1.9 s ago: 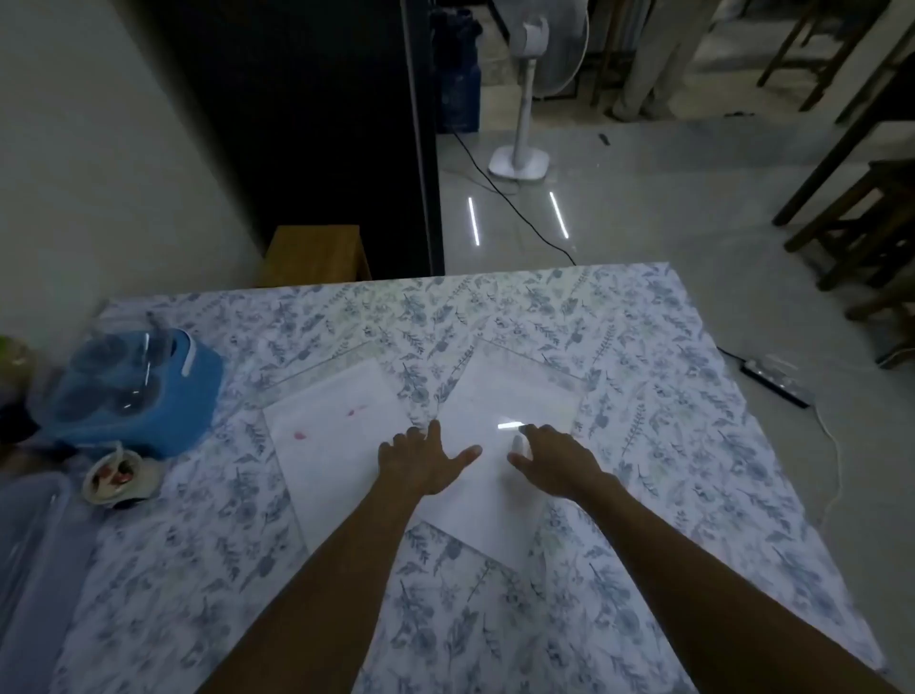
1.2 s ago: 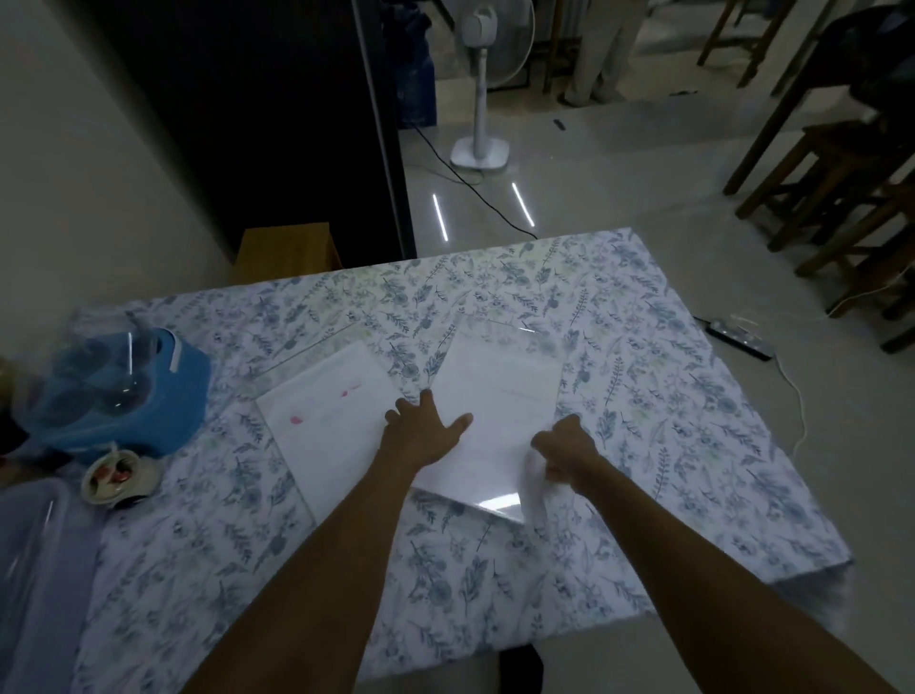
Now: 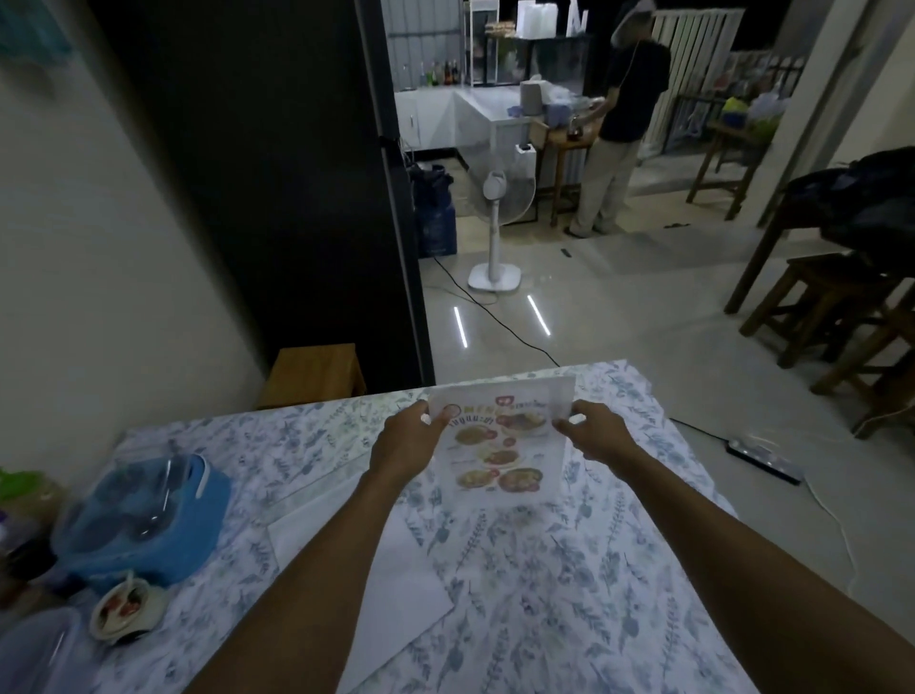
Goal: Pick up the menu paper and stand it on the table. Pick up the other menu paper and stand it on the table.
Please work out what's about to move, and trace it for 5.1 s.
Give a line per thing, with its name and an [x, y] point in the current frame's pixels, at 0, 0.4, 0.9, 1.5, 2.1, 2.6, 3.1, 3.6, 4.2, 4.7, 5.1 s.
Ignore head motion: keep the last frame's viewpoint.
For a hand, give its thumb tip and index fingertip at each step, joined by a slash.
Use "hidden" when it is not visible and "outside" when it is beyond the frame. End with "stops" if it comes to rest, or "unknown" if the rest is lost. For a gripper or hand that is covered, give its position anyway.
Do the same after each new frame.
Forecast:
Chinese food menu in clear stand: [375, 572] [375, 572] [375, 572] [310, 592] [308, 579] [273, 561] [279, 525] [300, 492] [310, 490] [306, 501] [301, 487]
left hand: [455, 404]/[442, 418] [453, 409]/[431, 397] [424, 452]/[401, 426] [321, 611]/[299, 599] [302, 602]/[276, 593] [214, 500]/[218, 513] [207, 450]/[214, 471] [220, 409]/[229, 434] [210, 401]/[199, 447] [296, 401]/[289, 427] [442, 423]/[436, 418]
right hand: [557, 419]/[563, 415] [556, 412]/[560, 405] [534, 431]/[547, 425] [413, 596]/[433, 568] [414, 591]/[416, 571] [373, 514]/[373, 512] [354, 446]/[358, 461] [351, 413]/[358, 425] [349, 409]/[358, 393] [405, 418]/[430, 392] [504, 442]/[526, 417]

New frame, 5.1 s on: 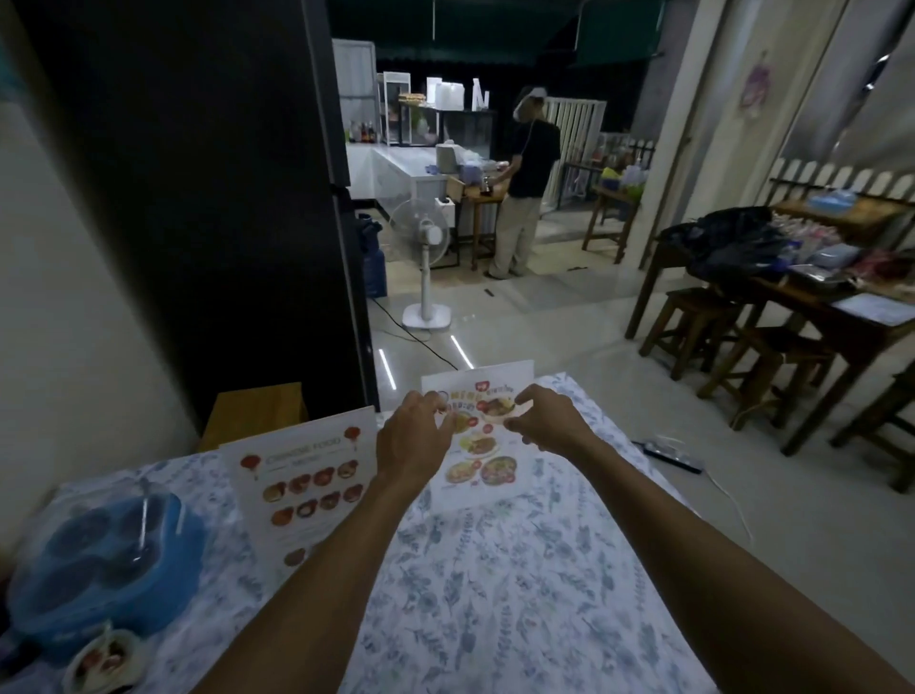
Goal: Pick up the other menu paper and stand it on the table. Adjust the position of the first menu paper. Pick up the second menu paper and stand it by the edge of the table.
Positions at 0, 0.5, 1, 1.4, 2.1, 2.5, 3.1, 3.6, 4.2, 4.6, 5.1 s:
Thai food menu in clear stand: [479, 436] [479, 436] [476, 432] [481, 432] [617, 344] [574, 350] [537, 336] stops
left hand: [455, 408]/[446, 407] [470, 449]/[418, 415] [446, 457]/[427, 450] [447, 454]/[435, 447] [582, 366]/[568, 356] [546, 363]/[535, 356] [518, 353]/[509, 349] [525, 359]/[509, 355] [519, 381]/[492, 377] [516, 425]/[485, 416] [394, 524]/[356, 507]
right hand: [503, 422]/[516, 402] [547, 446]/[557, 430] [528, 447]/[523, 439] [536, 443]/[529, 440] [670, 357]/[667, 354] [614, 357]/[611, 356] [576, 349]/[574, 349] [575, 354]/[573, 346] [593, 376]/[599, 371] [571, 416]/[579, 411] [450, 501]/[457, 486]

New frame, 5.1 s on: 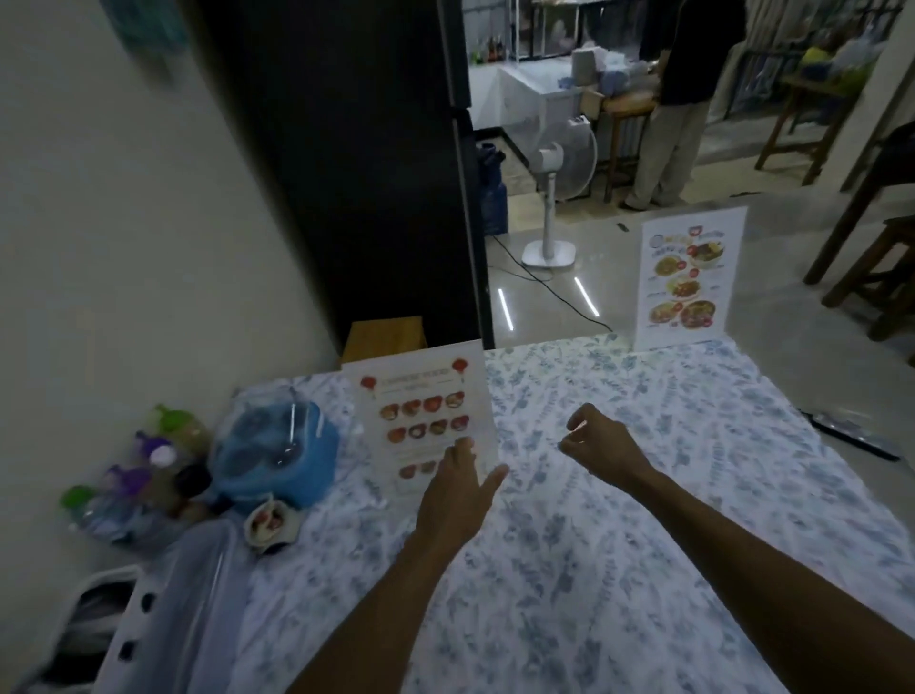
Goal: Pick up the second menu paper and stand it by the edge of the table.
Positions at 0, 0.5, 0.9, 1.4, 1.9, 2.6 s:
Chinese food menu in clear stand: [425, 426] [430, 421] [433, 427] [412, 362] [311, 333] [254, 346]
left hand: [500, 458]/[465, 436] [396, 456]/[368, 447] [396, 452]/[381, 436] [361, 371]/[353, 357] [261, 346]/[258, 335] [214, 353]/[213, 360]
right hand: [560, 445]/[569, 431] [494, 455]/[514, 428] [481, 462]/[487, 444] [438, 394]/[446, 388] [337, 364]/[344, 356] [285, 375]/[294, 369]

